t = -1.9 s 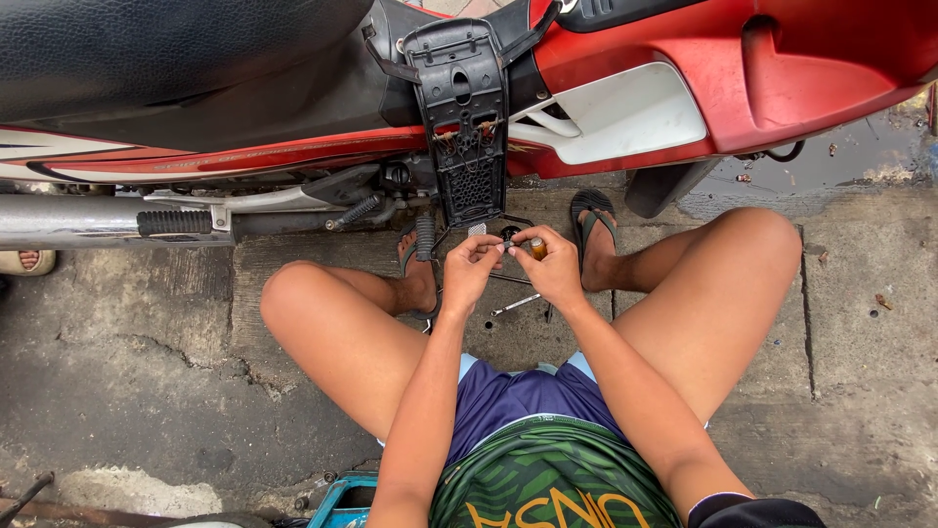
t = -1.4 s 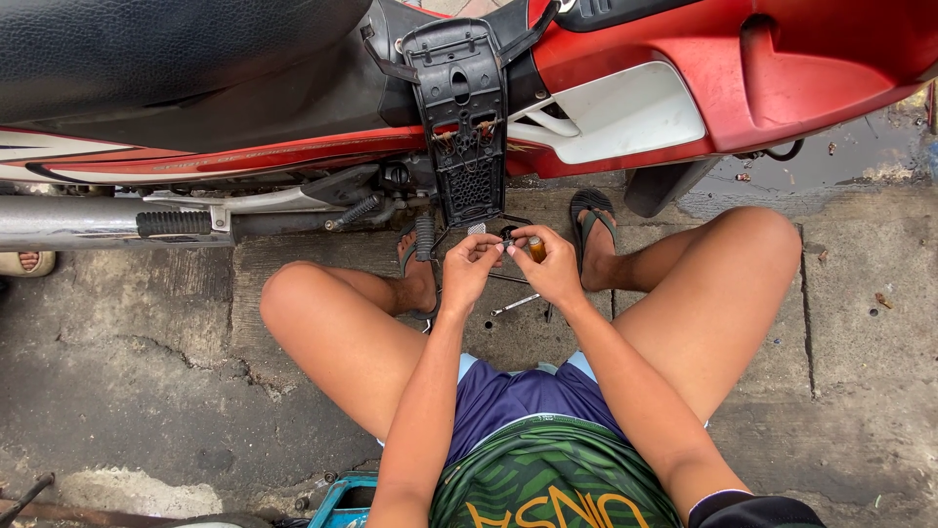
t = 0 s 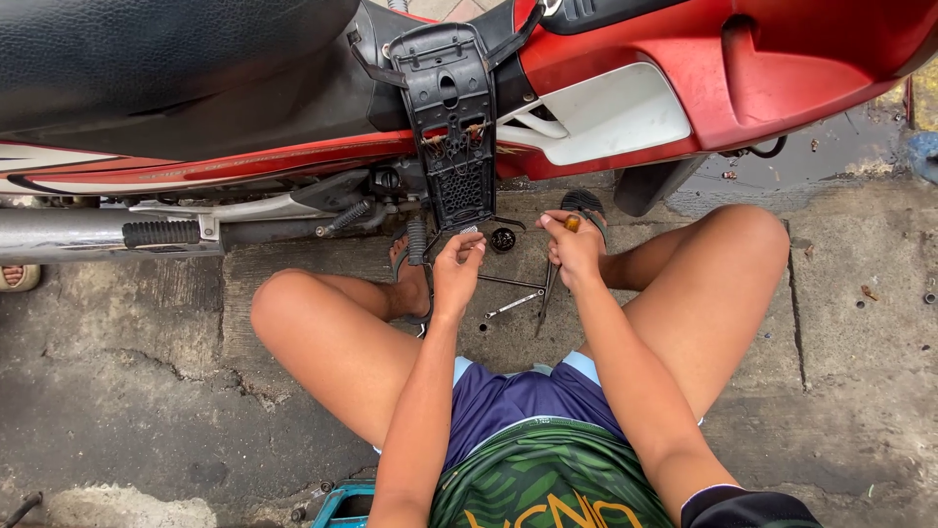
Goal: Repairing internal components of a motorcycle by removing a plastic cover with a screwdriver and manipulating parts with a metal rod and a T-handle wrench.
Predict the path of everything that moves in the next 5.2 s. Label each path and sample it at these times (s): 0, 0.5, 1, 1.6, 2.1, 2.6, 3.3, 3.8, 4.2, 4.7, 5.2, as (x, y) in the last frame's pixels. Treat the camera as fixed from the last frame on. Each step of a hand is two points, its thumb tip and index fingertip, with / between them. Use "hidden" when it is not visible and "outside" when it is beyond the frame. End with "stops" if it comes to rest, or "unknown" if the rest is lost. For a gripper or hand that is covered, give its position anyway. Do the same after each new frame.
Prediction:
screwdriver with amber handle: (563, 242) (540, 243) (529, 255) (524, 259) (519, 261) (519, 262) (520, 262) (511, 276) (521, 273) (541, 260) (536, 267)
small metal screw: (481, 239) (489, 242) (495, 248) (497, 255) (496, 257) (495, 258) (495, 258) (495, 270) (482, 258) stops
left hand: (480, 248)/(480, 236) (489, 249)/(489, 236) (491, 252)/(492, 245) (493, 258)/(493, 253) (492, 260)/(492, 256) (491, 258)/(494, 253) (493, 260)/(496, 255) (493, 268)/(491, 266) (484, 261)/(485, 256) stops
right hand: (543, 216)/(546, 214) (511, 239)/(515, 229) (501, 255)/(498, 243) (508, 262)/(503, 253) (503, 265)/(500, 257) (501, 266)/(496, 254) (498, 268)/(496, 261) (499, 285)/(500, 281) (510, 278)/(511, 279) (522, 251)/(523, 252) (519, 242)/(517, 244)

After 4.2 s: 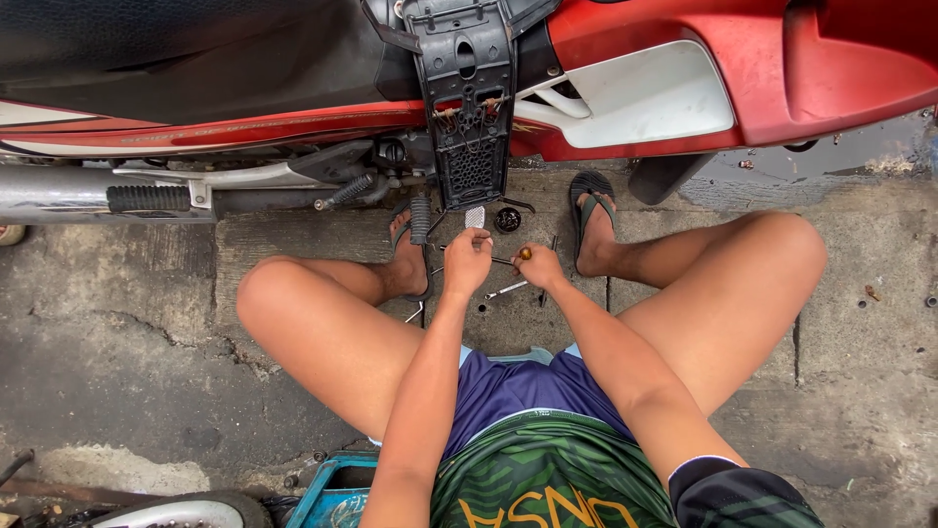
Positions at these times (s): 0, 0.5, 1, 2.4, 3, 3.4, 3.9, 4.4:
screwdriver with amber handle: (525, 255) (545, 242) (540, 250) (579, 234) (531, 249) (551, 236) (532, 227) (530, 224)
small metal screw: (487, 239) (484, 232) (487, 232) (510, 259) (465, 223) hidden hidden hidden
left hand: (488, 243)/(490, 237) (487, 238)/(488, 233) (489, 235)/(489, 230) (512, 252)/(514, 254) (458, 219)/(447, 210) (454, 222)/(449, 211) (459, 215)/(456, 200) (435, 156)/(418, 135)
right hand: (512, 260)/(514, 262) (526, 232)/(527, 233) (524, 222)/(522, 224) (625, 191)/(617, 196) (552, 251)/(548, 241) (570, 243)/(569, 232) (550, 252)/(552, 235) (546, 256)/(549, 240)

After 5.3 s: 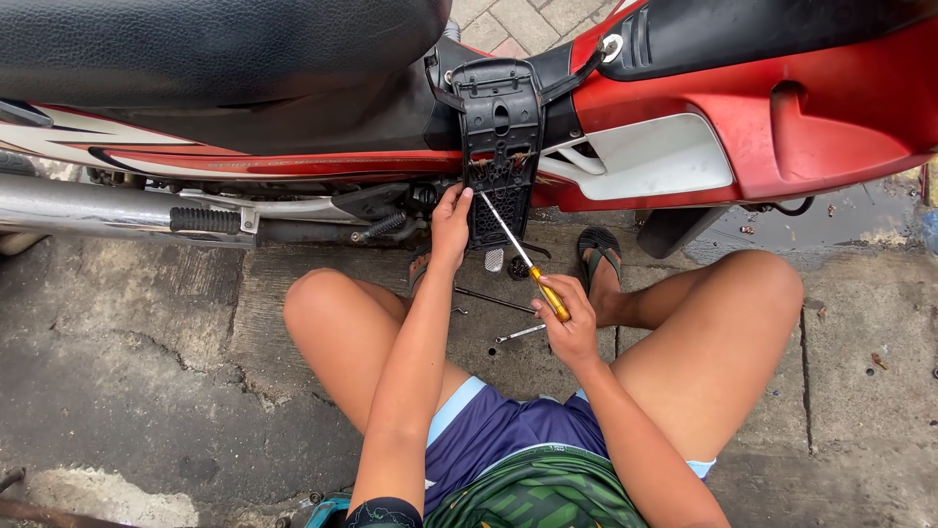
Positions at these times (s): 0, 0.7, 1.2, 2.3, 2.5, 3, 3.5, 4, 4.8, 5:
screwdriver with amber handle: (528, 261) (528, 261) (528, 260) (567, 256) (574, 274) (564, 276) (541, 274) (530, 274) (501, 279) (504, 278)
left hand: (467, 190)/(471, 181) (468, 190)/(471, 182) (468, 190)/(472, 182) (469, 218)/(461, 207) (465, 238)/(464, 228) (490, 256)/(505, 257) (470, 251)/(485, 252) (463, 249)/(478, 248) (462, 247)/(465, 236) (465, 245)/(470, 233)
right hand: (537, 298)/(541, 280) (535, 297)/(540, 279) (539, 296)/(543, 278) (591, 275)/(590, 264) (612, 268)/(600, 269) (604, 266)/(586, 274) (571, 272)/(559, 270) (556, 279)/(548, 278) (516, 312)/(517, 295) (519, 310)/(519, 298)

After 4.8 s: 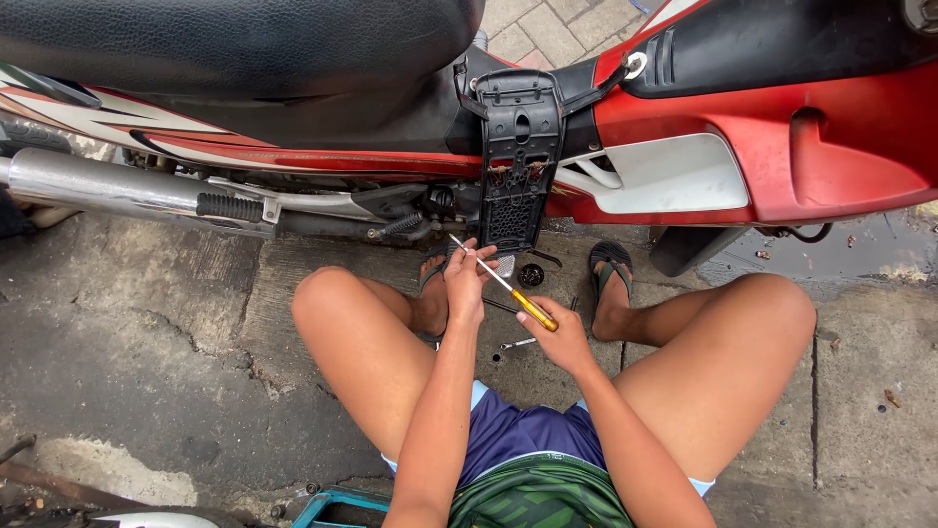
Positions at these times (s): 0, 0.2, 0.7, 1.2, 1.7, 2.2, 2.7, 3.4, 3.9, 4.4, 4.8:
screwdriver with amber handle: (507, 286) (510, 286) (516, 299) (528, 285) (551, 268) (555, 270) (539, 273) (539, 274) (546, 270) (574, 242) (576, 241)
left hand: (471, 252)/(475, 241) (474, 250)/(480, 239) (493, 253)/(500, 244) (498, 248)/(509, 250) (491, 242)/(505, 243) (511, 226)/(505, 210) (507, 227)/(503, 207) (504, 256)/(511, 219) stops
right hand: (520, 319)/(521, 303) (523, 318)/(523, 306) (517, 317)/(505, 316) (531, 303)/(523, 304) (554, 294)/(541, 293) (553, 291)/(544, 293) (542, 295)/(534, 297) (542, 297)/(538, 297) (547, 290)/(545, 290) (587, 262)/(588, 246) (592, 260)/(595, 245)

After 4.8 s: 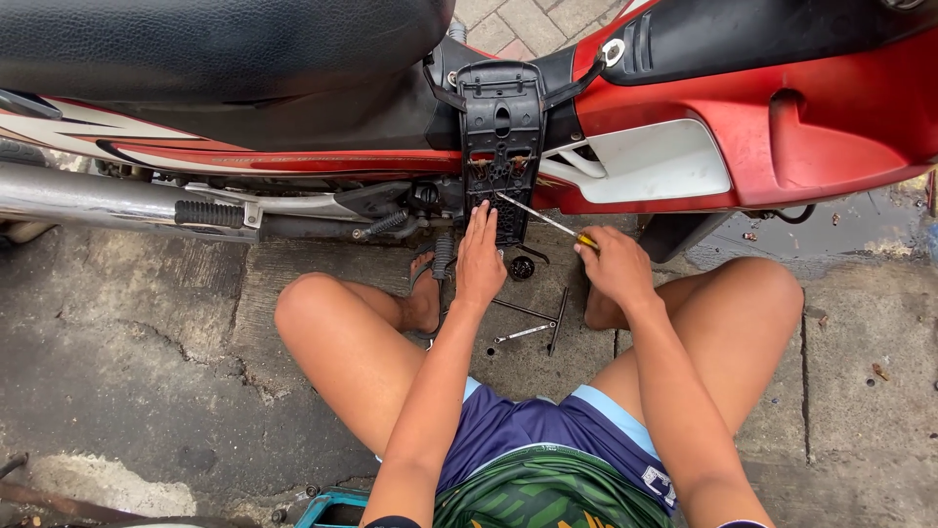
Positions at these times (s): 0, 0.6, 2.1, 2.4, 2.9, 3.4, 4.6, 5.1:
screwdriver with amber handle: (564, 230) (563, 248) (647, 246) (667, 236) (676, 237) (568, 252) (488, 278) (500, 295)
left hand: (492, 251)/(495, 211) (498, 249)/(494, 217) (713, 112)/(697, 64) (688, 5)/outside (569, 57)/(565, 20) (506, 244)/(506, 230) (487, 259)/(485, 272) (495, 248)/(500, 266)
right hand: (581, 249)/(583, 233) (562, 264)/(570, 269) (644, 282)/(625, 265) (661, 269)/(639, 259) (664, 271)/(646, 269) (573, 272)/(559, 287) (483, 308)/(491, 294) (492, 309)/(497, 306)

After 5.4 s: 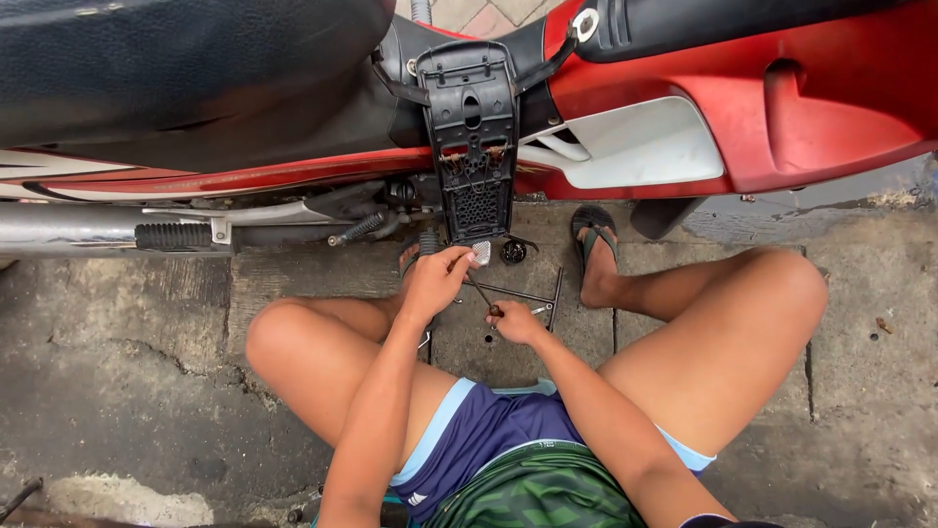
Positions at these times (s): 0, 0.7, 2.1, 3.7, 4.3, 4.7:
screwdriver with amber handle: (488, 304) (505, 308) (486, 302) (506, 305) (520, 317) (513, 312)
silver offset ring wrench: hidden hidden (355, 355) (351, 326) (378, 316) (399, 299)
left hand: (468, 253)/(476, 252) (460, 280)/(450, 260) (401, 309)/(400, 296) (369, 308)/(357, 302) (418, 319)/(418, 300) (431, 301)/(431, 288)
right hand: (485, 317)/(488, 316) (509, 327)/(518, 328) (492, 320)/(499, 323) (513, 317)/(520, 314) (522, 328)/(531, 328) (514, 324)/(524, 323)

